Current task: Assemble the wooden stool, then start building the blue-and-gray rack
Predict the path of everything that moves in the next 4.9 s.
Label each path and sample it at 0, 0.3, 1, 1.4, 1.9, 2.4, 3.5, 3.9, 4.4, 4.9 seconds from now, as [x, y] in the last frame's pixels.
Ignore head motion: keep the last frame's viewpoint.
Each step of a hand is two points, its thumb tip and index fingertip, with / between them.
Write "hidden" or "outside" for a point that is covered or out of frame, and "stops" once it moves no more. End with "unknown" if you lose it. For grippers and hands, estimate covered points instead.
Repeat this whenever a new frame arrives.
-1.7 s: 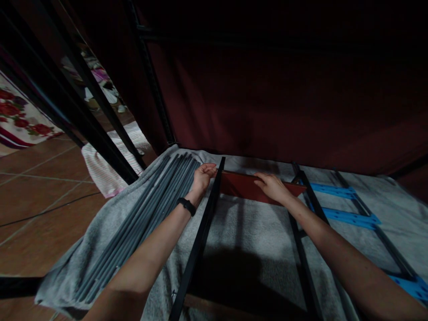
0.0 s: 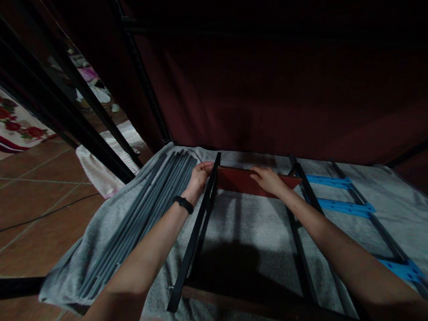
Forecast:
wooden stool with black metal frame: [249, 236] [249, 236] [249, 235] [250, 235] [250, 235] [250, 235] [239, 233] [237, 229] stops
small metal screw: hidden hidden hidden hidden hidden hidden [340, 203] [311, 182] [310, 180] [307, 176]
right hand: [252, 175]/[247, 171] [252, 175]/[247, 171] [252, 175]/[247, 171] [252, 175]/[248, 170] [254, 176]/[250, 162] [308, 189]/[300, 175] [348, 204]/[341, 203] [315, 184]/[311, 184] [317, 181]/[311, 179] [311, 178]/[304, 176]

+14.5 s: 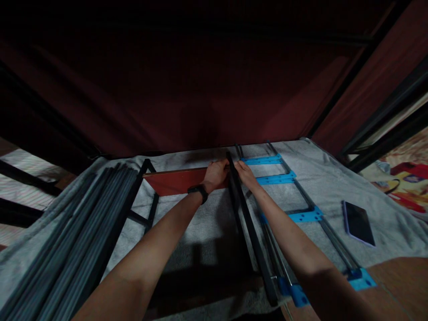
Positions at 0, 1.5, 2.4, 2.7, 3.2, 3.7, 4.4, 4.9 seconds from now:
wooden stool with black metal frame: [193, 232] [189, 236] [190, 236] [191, 236] [186, 235] [166, 209] [121, 241] [104, 281]

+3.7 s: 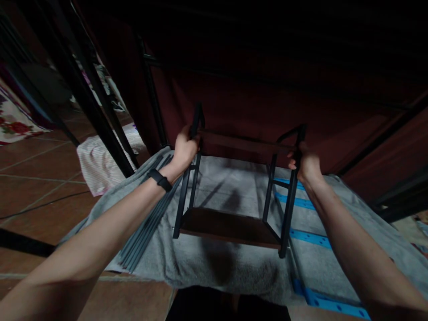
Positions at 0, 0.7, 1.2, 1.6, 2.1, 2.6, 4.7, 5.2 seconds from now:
wooden stool with black metal frame: [235, 185] [233, 187] [235, 196] [238, 197] [234, 196] [236, 197] [235, 194] [234, 194]
left hand: [201, 136]/[200, 131] [189, 168]/[179, 150] [182, 193]/[169, 172] [188, 195]/[170, 168] [179, 187]/[166, 168] [172, 182]/[167, 175] [169, 159]/[173, 136] [172, 161]/[176, 136]
right hand: [301, 139]/[293, 149] [333, 168]/[310, 169] [347, 199]/[317, 193] [346, 196]/[319, 187] [325, 195]/[307, 186] [322, 194]/[305, 182] [299, 158]/[293, 156] [290, 156]/[289, 162]

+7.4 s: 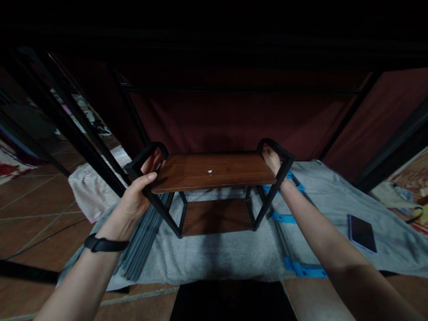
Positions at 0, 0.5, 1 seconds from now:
left hand: [157, 172]/[157, 154] [157, 172]/[157, 154] [147, 173]/[153, 156]

